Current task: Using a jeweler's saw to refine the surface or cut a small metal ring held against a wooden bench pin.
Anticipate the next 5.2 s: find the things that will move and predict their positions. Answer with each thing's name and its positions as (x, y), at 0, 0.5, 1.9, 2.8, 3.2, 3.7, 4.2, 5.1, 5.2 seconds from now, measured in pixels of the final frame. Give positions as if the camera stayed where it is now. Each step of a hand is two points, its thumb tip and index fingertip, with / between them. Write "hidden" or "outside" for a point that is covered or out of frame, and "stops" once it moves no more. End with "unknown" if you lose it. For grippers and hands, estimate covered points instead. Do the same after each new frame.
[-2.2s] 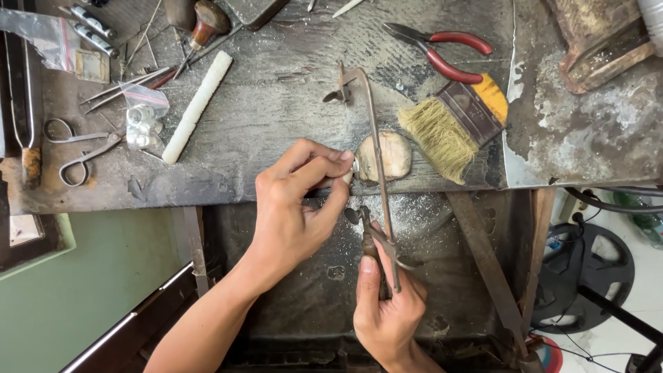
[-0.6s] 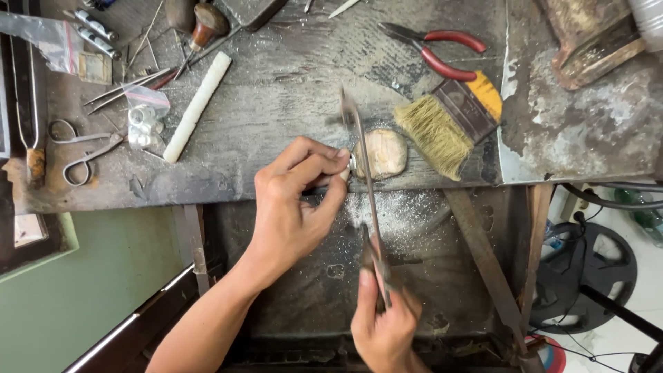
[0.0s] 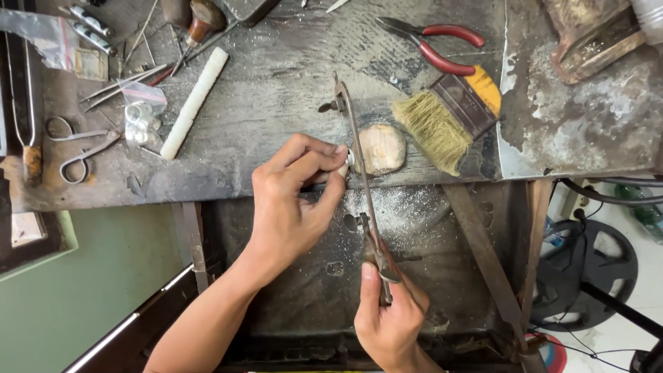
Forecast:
jeweler's saw: (368, 195) (366, 192) (369, 207) (368, 206) (364, 197) (372, 210) (481, 195) (474, 194) (473, 195)
left hand: (341, 165)/(345, 167) (340, 165)/(344, 168) (341, 165)/(343, 171) (339, 165)/(341, 171) (340, 165)/(340, 170) (339, 166)/(341, 170) (338, 165)/(342, 165) (344, 166)/(340, 143) (342, 168)/(340, 149)
right hand: (367, 269)/(375, 246) (364, 264)/(372, 237) (365, 283)/(371, 259) (361, 281)/(369, 254) (361, 272)/(367, 251) (364, 285)/(370, 265) (411, 270)/(422, 243) (412, 262)/(424, 237) (413, 265)/(425, 238)

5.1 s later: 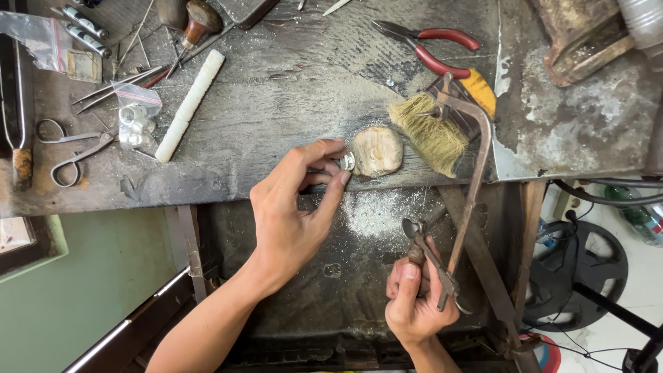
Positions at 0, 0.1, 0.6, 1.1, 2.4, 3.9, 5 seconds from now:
jeweler's saw: (471, 197) (471, 198) (469, 203) (471, 203) (478, 189) (367, 217) (434, 192)
small silver ring: (347, 162) (347, 162) (332, 172) (332, 172) (332, 172) (332, 172) (354, 159)
white wax stick: (190, 106) (190, 106) (190, 106) (190, 106) (190, 106) (348, 223) (183, 102)
left hand: (344, 170)/(340, 147) (342, 171)/(340, 153) (346, 239)/(333, 247) (307, 250)/(335, 235) outside (331, 242)/(339, 234) (353, 168)/(351, 157)
right hand: (411, 265)/(423, 240) (412, 268)/(424, 242) (413, 279)/(424, 251) (409, 278)/(416, 252) (407, 274)/(418, 243) (373, 293)/(375, 264) (404, 287)/(422, 244)

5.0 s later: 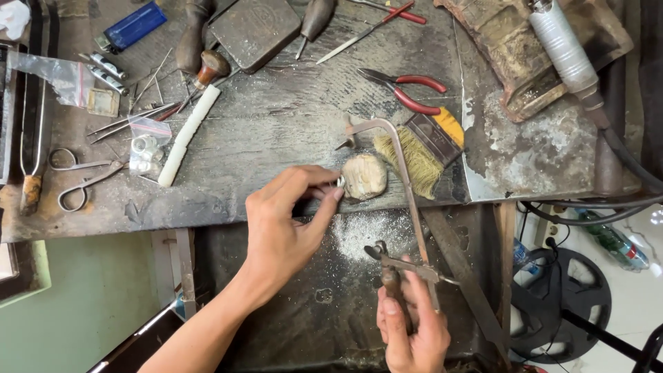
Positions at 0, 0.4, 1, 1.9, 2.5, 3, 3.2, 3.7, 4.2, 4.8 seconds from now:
jeweler's saw: (413, 212) (381, 207) (369, 203) (366, 206) (365, 201) (364, 206) (368, 217) (368, 212) (367, 202) (394, 212)
left hand: (339, 189)/(337, 180) (331, 189)/(331, 191) (327, 191)/(325, 198) stops
right hand: (390, 303)/(405, 262) (376, 285)/(378, 261) (364, 280)/(367, 261) (361, 289)/(365, 266) (356, 284)/(362, 260) (357, 284)/(361, 262) (363, 288)/(367, 268) (357, 291)/(361, 269) (356, 282)/(359, 261) (375, 291)/(379, 271)

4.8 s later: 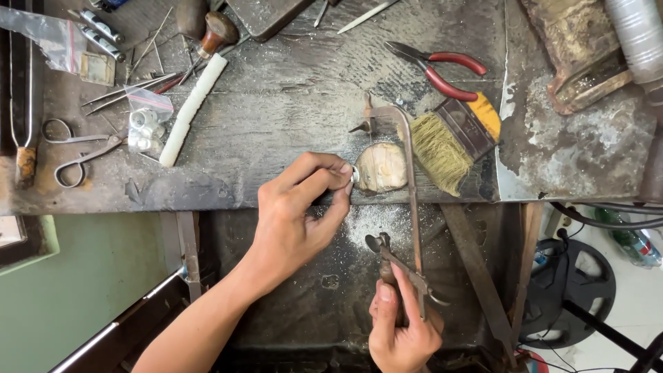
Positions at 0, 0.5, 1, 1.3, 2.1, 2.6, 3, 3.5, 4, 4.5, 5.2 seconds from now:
jeweler's saw: (413, 207) (452, 208) (457, 205) (459, 204) (420, 220) (376, 228) (432, 221) (453, 213) (350, 206) (433, 178) (431, 196)
small silver ring: (355, 175) (357, 176) (353, 176) (335, 169) (333, 171) (333, 171) (333, 171) (387, 175) stops
white wax stick: (191, 110) (191, 110) (191, 110) (191, 110) (233, 126) (325, 220) (182, 124) stops
left hand: (342, 185)/(342, 192) (342, 183)/(350, 187) (343, 182)/(345, 177) (324, 182)/(329, 158) (229, 142)/(221, 124) (316, 238)/(326, 229) (323, 188)/(318, 150) (389, 187)/(386, 171) (385, 187)/(385, 167) (385, 181)/(384, 184) (384, 178)/(381, 181)
right hand: (387, 289)/(392, 269) (402, 289)/(407, 267) (407, 285)/(413, 263) (410, 286)/(415, 263) (387, 298)/(397, 276) (376, 305)/(381, 286) (402, 301)/(414, 278) (415, 301)/(425, 276) (406, 283)/(420, 262) (413, 270)/(412, 245) (419, 286)/(418, 263)

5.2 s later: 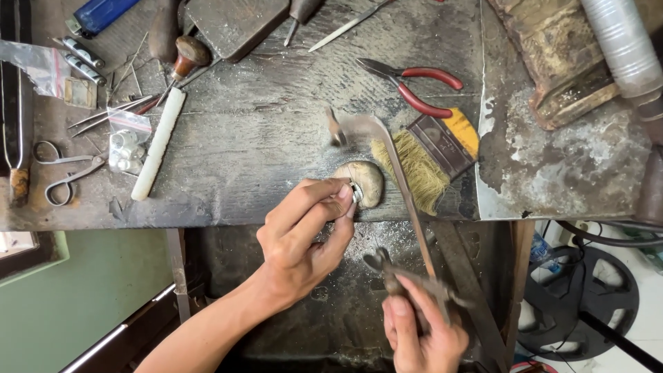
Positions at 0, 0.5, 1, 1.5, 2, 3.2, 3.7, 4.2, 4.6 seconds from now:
jeweler's saw: (412, 212) (430, 215) (423, 214) (434, 212) (429, 193) (430, 190) (431, 214) (423, 182) (424, 205)
right hand: (397, 306)/(397, 282) (396, 310)/(396, 282) (395, 299)/(394, 274) (397, 309)/(395, 276) (391, 296)/(388, 263) (399, 294)/(394, 259) (399, 313)/(392, 276) (396, 288)/(390, 252) (396, 309)/(391, 266)

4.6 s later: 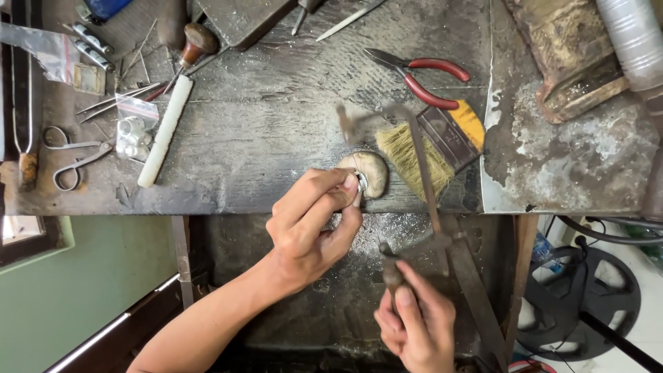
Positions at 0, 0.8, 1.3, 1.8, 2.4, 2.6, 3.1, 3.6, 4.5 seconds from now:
jeweler's saw: (430, 195) (433, 191) (432, 200) (429, 169) (433, 186) (430, 204) (428, 173) (437, 189) (432, 202)
right hand: (400, 297)/(396, 255) (399, 292)/(393, 256) (406, 303)/(403, 263) (407, 278)/(402, 243) (402, 290)/(395, 252) (400, 308)/(396, 267) (404, 281)/(398, 241) (417, 294)/(409, 254) (404, 305)/(398, 265)

